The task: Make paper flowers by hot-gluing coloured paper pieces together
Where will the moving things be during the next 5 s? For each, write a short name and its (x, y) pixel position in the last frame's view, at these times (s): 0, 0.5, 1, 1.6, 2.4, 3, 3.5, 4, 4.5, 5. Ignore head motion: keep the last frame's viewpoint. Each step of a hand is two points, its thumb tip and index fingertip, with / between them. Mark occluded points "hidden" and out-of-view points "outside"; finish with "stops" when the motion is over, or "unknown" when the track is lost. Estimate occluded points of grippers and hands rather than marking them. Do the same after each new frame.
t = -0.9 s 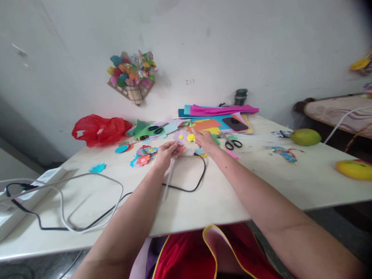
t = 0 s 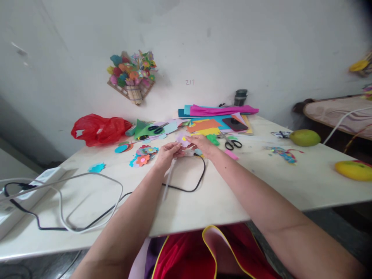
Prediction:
right hand: (184, 137)/(185, 143) (183, 140)/(189, 143) (183, 139)/(186, 144) (193, 130)/(195, 137) (184, 139)/(190, 143) (186, 137)/(190, 143) (186, 138)/(189, 143) (183, 142)/(190, 145) (185, 142)/(190, 145) (186, 139)/(189, 145)

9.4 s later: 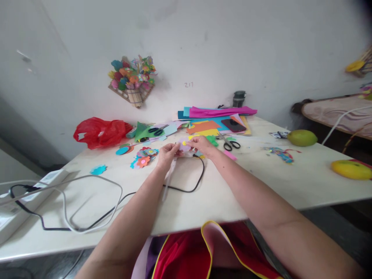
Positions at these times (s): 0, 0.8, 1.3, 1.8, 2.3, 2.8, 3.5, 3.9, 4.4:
right hand: (184, 143)/(189, 147) (185, 142)/(188, 146) (188, 138)/(191, 142) (188, 138)/(190, 142) (180, 148)/(183, 149) (203, 125)/(202, 130) (186, 139)/(187, 144) (184, 147)/(185, 148) (183, 147)/(184, 148)

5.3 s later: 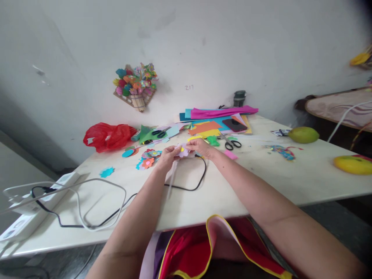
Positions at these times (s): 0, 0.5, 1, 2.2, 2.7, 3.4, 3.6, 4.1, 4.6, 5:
right hand: (185, 148)/(186, 149) (185, 147)/(185, 145) (185, 147)/(183, 146) (185, 146)/(185, 148) (187, 149)/(188, 150) (186, 144)/(191, 142) (187, 140)/(190, 143) (186, 143)/(190, 146) (188, 142)/(190, 143) (187, 145)/(187, 147)

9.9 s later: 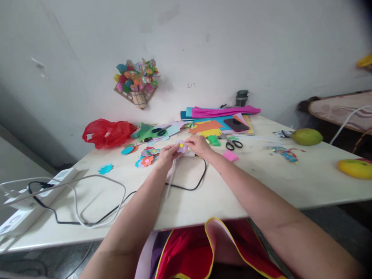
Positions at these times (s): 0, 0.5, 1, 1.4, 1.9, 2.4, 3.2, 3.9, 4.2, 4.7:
right hand: (186, 143)/(183, 145) (186, 144)/(183, 146) (187, 145)/(186, 146) (191, 141)/(189, 142) (188, 153)/(191, 153) (185, 144)/(187, 147) (188, 142)/(188, 145) (184, 145)/(182, 146) stops

